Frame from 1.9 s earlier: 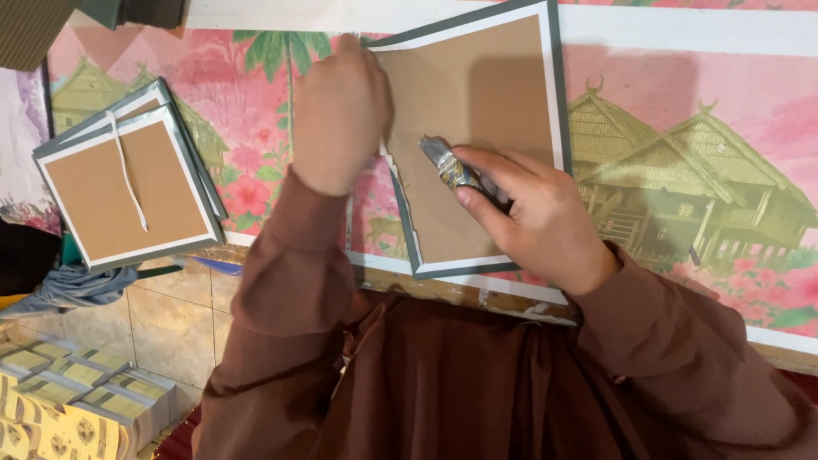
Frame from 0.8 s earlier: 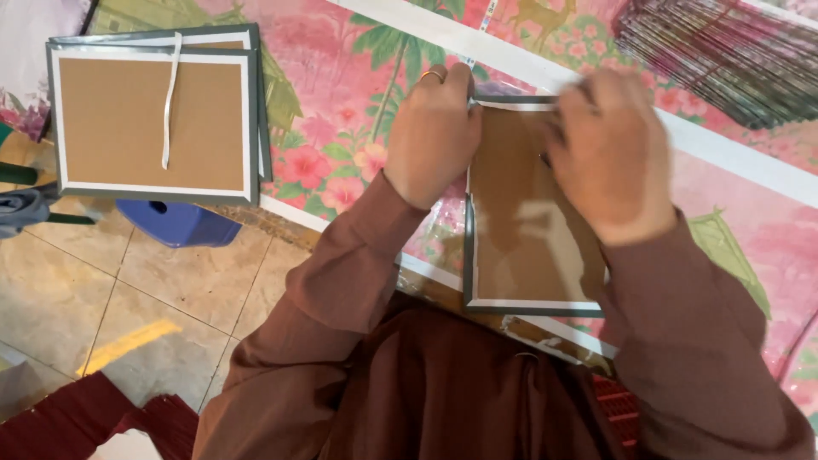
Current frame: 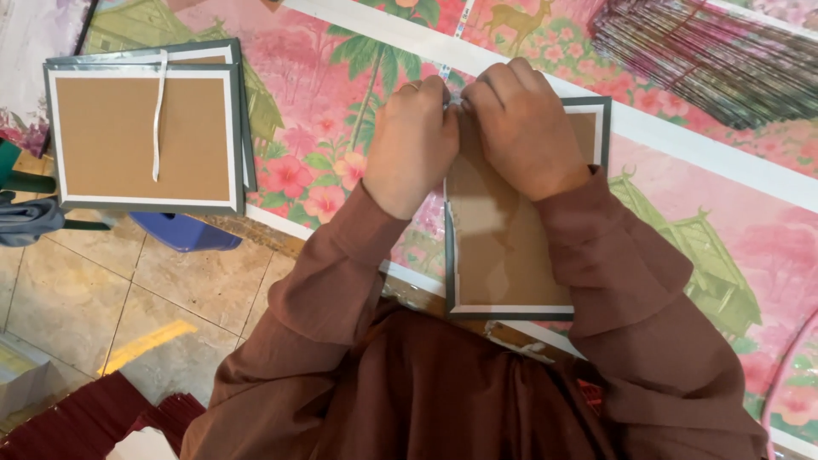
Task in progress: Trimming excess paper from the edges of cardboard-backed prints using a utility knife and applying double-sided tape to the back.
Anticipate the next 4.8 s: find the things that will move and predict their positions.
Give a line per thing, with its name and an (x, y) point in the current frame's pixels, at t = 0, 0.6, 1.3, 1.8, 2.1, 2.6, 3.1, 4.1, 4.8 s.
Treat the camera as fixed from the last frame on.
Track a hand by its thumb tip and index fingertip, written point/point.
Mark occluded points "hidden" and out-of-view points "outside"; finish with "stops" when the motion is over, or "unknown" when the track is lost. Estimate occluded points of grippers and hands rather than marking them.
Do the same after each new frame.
green-edged cardboard-backed print: (524, 211) (521, 211) (536, 207) (539, 210) (537, 218) (542, 206) (542, 202) (529, 234) (533, 239)
left hand: (445, 110)/(438, 110) (453, 103)/(448, 105) (445, 115)/(451, 104) (451, 111)/(455, 111) (457, 121)/(462, 110) (434, 122)/(452, 113) (432, 164)/(467, 141) (492, 290)/(490, 299) (510, 307)/(505, 310)
right hand: (479, 98)/(481, 106) (473, 108)/(475, 94) (502, 83)/(501, 82) (496, 94)/(504, 106) (487, 113)/(492, 98) (474, 155)/(456, 123) (471, 179)/(457, 147) (524, 316)/(531, 310) (537, 316)/(528, 315)

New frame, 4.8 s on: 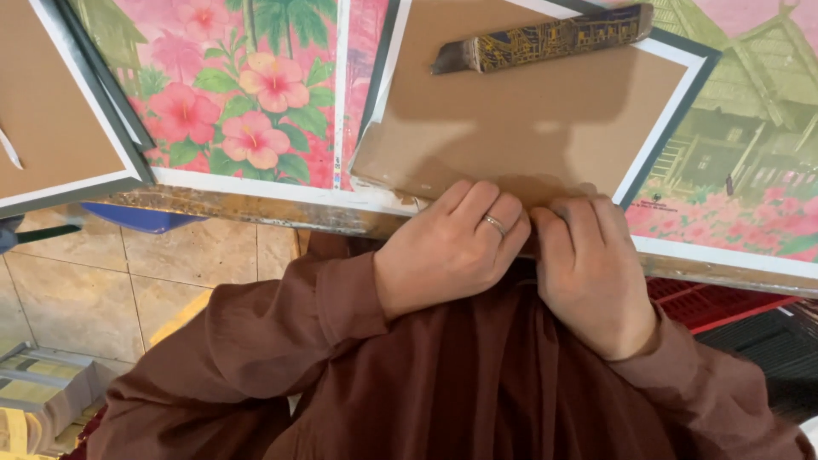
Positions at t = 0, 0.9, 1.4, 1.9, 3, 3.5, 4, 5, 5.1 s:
green-edged cardboard-backed print: (530, 118) (513, 121) (494, 110) (503, 105) (525, 98) stops
roll of double-sided tape: hidden hidden hidden hidden (615, 198) (518, 267) (539, 264) (470, 250) (477, 242)
left hand: (516, 219)/(510, 223) (544, 220)/(531, 233) (575, 222)/(573, 210) (576, 220)/(580, 211) (535, 244)/(530, 127) (456, 284)/(466, 271) (351, 239)/(354, 217) (356, 219)/(365, 210) (364, 210)/(366, 203)
right hand: (552, 218)/(540, 219) (557, 242)/(574, 221) (576, 230)/(595, 195) (614, 224)/(622, 178) (662, 176)/(633, 166) (483, 293)/(478, 250) (523, 225)/(517, 232) (432, 196)/(443, 216) (442, 208)/(444, 197)

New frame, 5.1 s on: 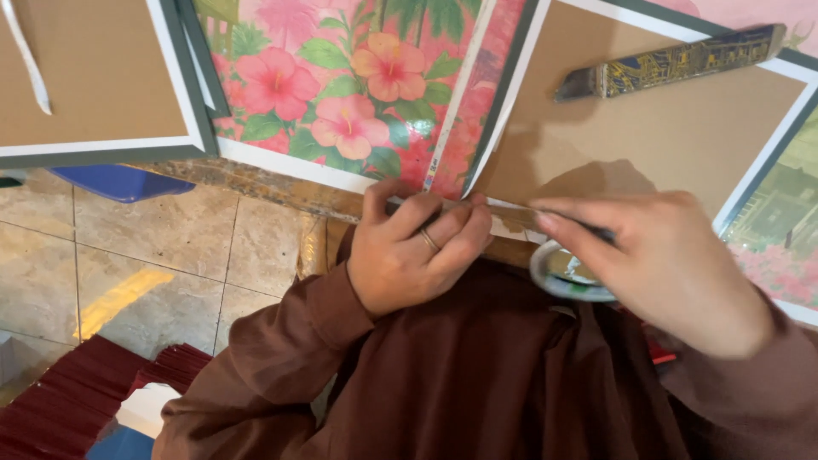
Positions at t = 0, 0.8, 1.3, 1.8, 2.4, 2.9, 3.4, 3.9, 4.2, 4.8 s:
green-edged cardboard-backed print: (639, 128) (639, 128) (639, 128) (639, 128) (639, 128) (639, 128) (640, 142) (595, 125) (579, 144) (579, 144)
roll of double-sided tape: (578, 268) (687, 281) (691, 284) (692, 286) (687, 291) (693, 292) (677, 383) (688, 311) (627, 358) (583, 316)
left hand: (479, 222)/(485, 216) (506, 235)/(521, 208) (508, 230)/(515, 206) (510, 229)/(518, 206) (634, 271)/(650, 248) (631, 274)/(664, 242) (608, 212)/(653, 183) (484, 205)/(461, 182) (594, 369)/(586, 339) (509, 264)/(529, 254)
right hand: (547, 230)/(539, 217) (653, 240)/(659, 249) (661, 256)/(664, 259) (658, 240)/(662, 254) (646, 246)/(667, 258) (673, 253)/(694, 273) (685, 356)/(671, 336) (698, 305)/(678, 289) (594, 351)/(589, 330) (576, 267)/(572, 276)

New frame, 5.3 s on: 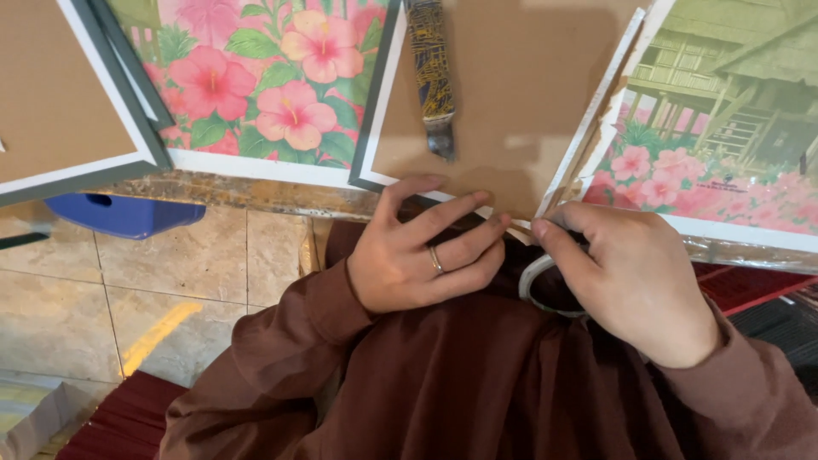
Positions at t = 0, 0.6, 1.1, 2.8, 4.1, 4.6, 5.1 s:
green-edged cardboard-backed print: (501, 77) (501, 77) (501, 77) (519, 27) (613, 66) (620, 65) (604, 63)
roll of double-sided tape: (565, 284) (551, 275) (549, 272) hidden outside stops
left hand: (498, 237)/(499, 248) (505, 226)/(508, 235) (495, 230)/(488, 243) (636, 181)/(625, 125) (568, 42)/outside (571, 34)/outside (591, 21)/outside

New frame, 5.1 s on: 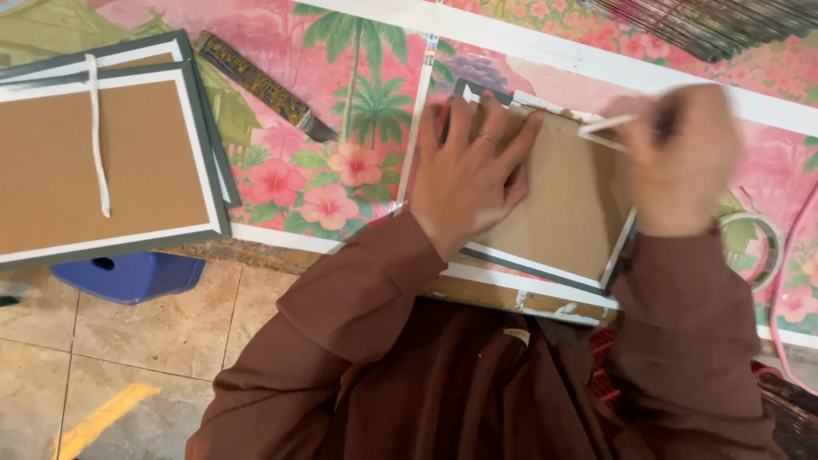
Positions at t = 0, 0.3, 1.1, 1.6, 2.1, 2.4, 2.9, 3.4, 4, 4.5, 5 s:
green-edged cardboard-backed print: (537, 185) (539, 187) (548, 187) (585, 213) (578, 216) (577, 217) (559, 231) (574, 230) (575, 220) (486, 244) (491, 215)
white tape backing strip: (608, 124) outside (807, 148) (807, 148) (807, 148) (807, 148) (807, 148) (807, 148) (807, 148) (807, 148) hidden
left hand: (527, 161)/(533, 112) (525, 141)/(533, 115) (520, 131)/(536, 83) (520, 223)/(558, 197) (540, 226)/(555, 213) (557, 237)/(584, 192) (582, 146)/(627, 90) (576, 152)/(620, 124) (535, 189)/(528, 123) (487, 218)/(507, 155) (528, 187)/(547, 167)
right hand: (641, 103)/(666, 118) (800, 166)/(816, 157) (676, 183)/(679, 180) (668, 152)/(670, 150) (687, 150)/(692, 146) (799, 164)/(793, 139) (606, 158)/(637, 126) (608, 157)/(619, 135) (608, 153)/(640, 114) (565, 218)/(609, 151) (560, 210)/(566, 165)

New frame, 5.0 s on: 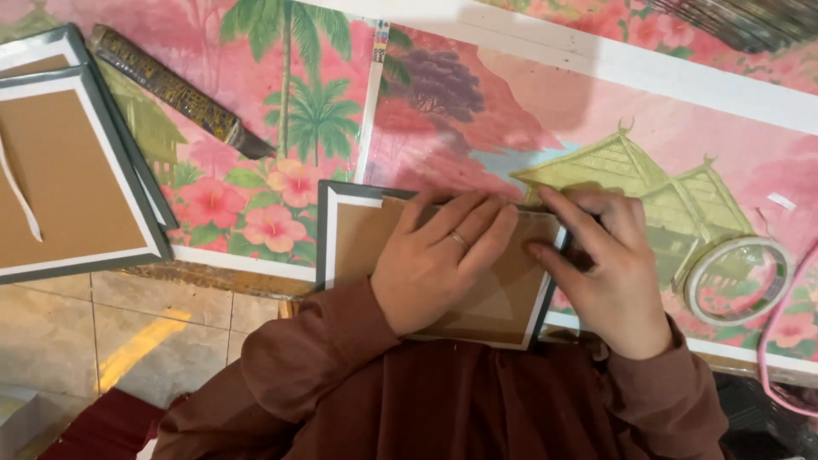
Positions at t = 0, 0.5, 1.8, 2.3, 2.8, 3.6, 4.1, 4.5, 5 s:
green-edged cardboard-backed print: (441, 266) (444, 261) (436, 252) (429, 273) (468, 293) (504, 245) (451, 122) hidden hidden
left hand: (487, 233)/(510, 211) (492, 226)/(520, 190) (412, 236)/(426, 202) (397, 252)/(411, 238) (273, 263)/(292, 202) (318, 201)/(254, 124) (230, 216)/(186, 122) unknown
right hand: (531, 243)/(540, 198) (533, 241)/(540, 207) (461, 237)/(463, 213) (463, 244)/(455, 228) (650, 315)/(657, 248) (551, 416)/(557, 358) (552, 266)/(564, 211) (520, 256)/(509, 228) (512, 251)/(502, 232)

